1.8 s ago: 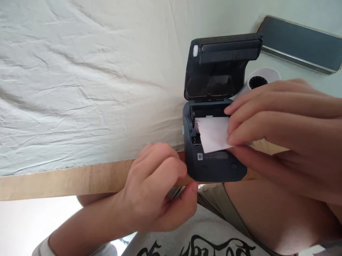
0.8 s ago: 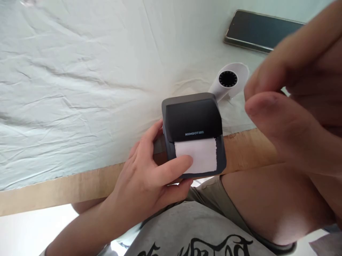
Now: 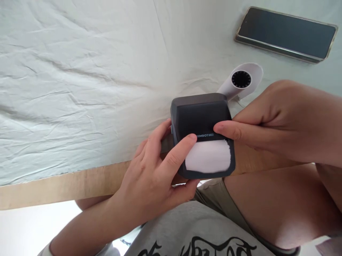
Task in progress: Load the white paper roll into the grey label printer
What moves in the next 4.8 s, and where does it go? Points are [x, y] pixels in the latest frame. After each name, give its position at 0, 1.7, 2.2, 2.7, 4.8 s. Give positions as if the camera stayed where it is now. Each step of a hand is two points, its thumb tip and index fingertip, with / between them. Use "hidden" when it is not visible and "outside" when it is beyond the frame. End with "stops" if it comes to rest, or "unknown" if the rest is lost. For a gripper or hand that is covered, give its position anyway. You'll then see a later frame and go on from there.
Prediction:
thick white paper roll with small core: [207, 155] [206, 155] [205, 149] [204, 134] [259, 79]
left hand: [189, 168]/[192, 135] [209, 178]/[184, 112] [201, 175]/[174, 120] [200, 175]/[177, 126] [192, 167]/[181, 122]
right hand: [219, 127]/[266, 132] [221, 150]/[232, 135] [217, 134]/[253, 121] [212, 114]/[211, 113] [221, 95]/[221, 64]

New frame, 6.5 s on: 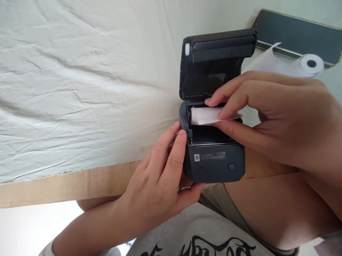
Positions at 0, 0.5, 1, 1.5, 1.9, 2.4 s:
thin white paper roll with wide black core: [209, 115] [209, 136] [215, 143] [218, 160] stops
left hand: [197, 169]/[185, 131] [199, 176]/[207, 150] [188, 171]/[203, 162] [196, 173]/[207, 160] [194, 168]/[200, 139] [203, 173]/[200, 139]
right hand: [213, 113]/[220, 123] [215, 166]/[229, 160] [235, 111]/[229, 78] [216, 126]/[207, 98] [209, 134]/[197, 107] [209, 136]/[195, 104]

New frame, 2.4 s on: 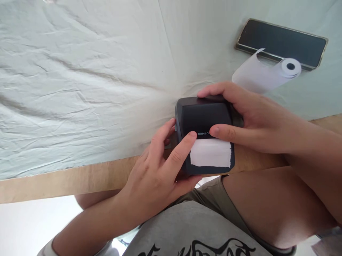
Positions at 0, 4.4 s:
grey label printer: [205, 136] [194, 109]
thin white paper roll with wide black core: [211, 153] [306, 70]
left hand: [198, 167]/[194, 134] [197, 173]/[186, 116]

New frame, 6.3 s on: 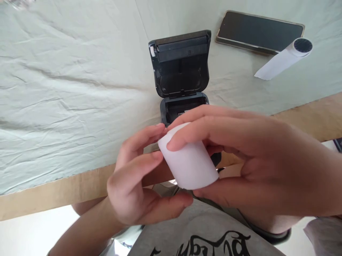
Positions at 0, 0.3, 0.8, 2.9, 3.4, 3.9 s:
thick white paper roll with small core: [188, 156] [186, 162] [193, 157] [173, 198] [175, 193] [176, 179]

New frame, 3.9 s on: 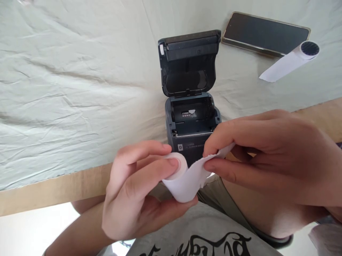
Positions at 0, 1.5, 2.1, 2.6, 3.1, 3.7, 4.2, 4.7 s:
thick white paper roll with small core: [181, 178] [288, 39] [238, 77] [211, 112] [199, 104] [190, 130] [199, 138] [201, 152]
right hand: [204, 154]/[210, 168] [247, 78]/[250, 57] [220, 77]/[217, 86] [219, 109]/[210, 77] [201, 111]/[195, 106] [202, 131]/[208, 143] [200, 164]/[197, 128] [222, 106]/[208, 81]

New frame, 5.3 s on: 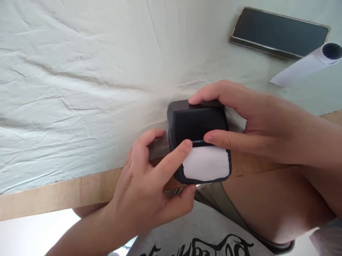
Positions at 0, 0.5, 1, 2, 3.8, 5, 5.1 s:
thick white paper roll with small core: [206, 163] [208, 160] [212, 161] [205, 143] [293, 82] [237, 93] [237, 93]
left hand: [181, 175]/[187, 143] [200, 181]/[177, 127] [203, 180]/[174, 125] [198, 184]/[175, 123] [196, 183]/[175, 122] [194, 179]/[174, 125] [193, 178]/[173, 126]
right hand: [199, 130]/[184, 110] [208, 129]/[196, 102] [204, 129]/[206, 112] [207, 99]/[214, 57] [235, 104]/[247, 102] [272, 76]/[289, 55] [272, 77]/[285, 57]

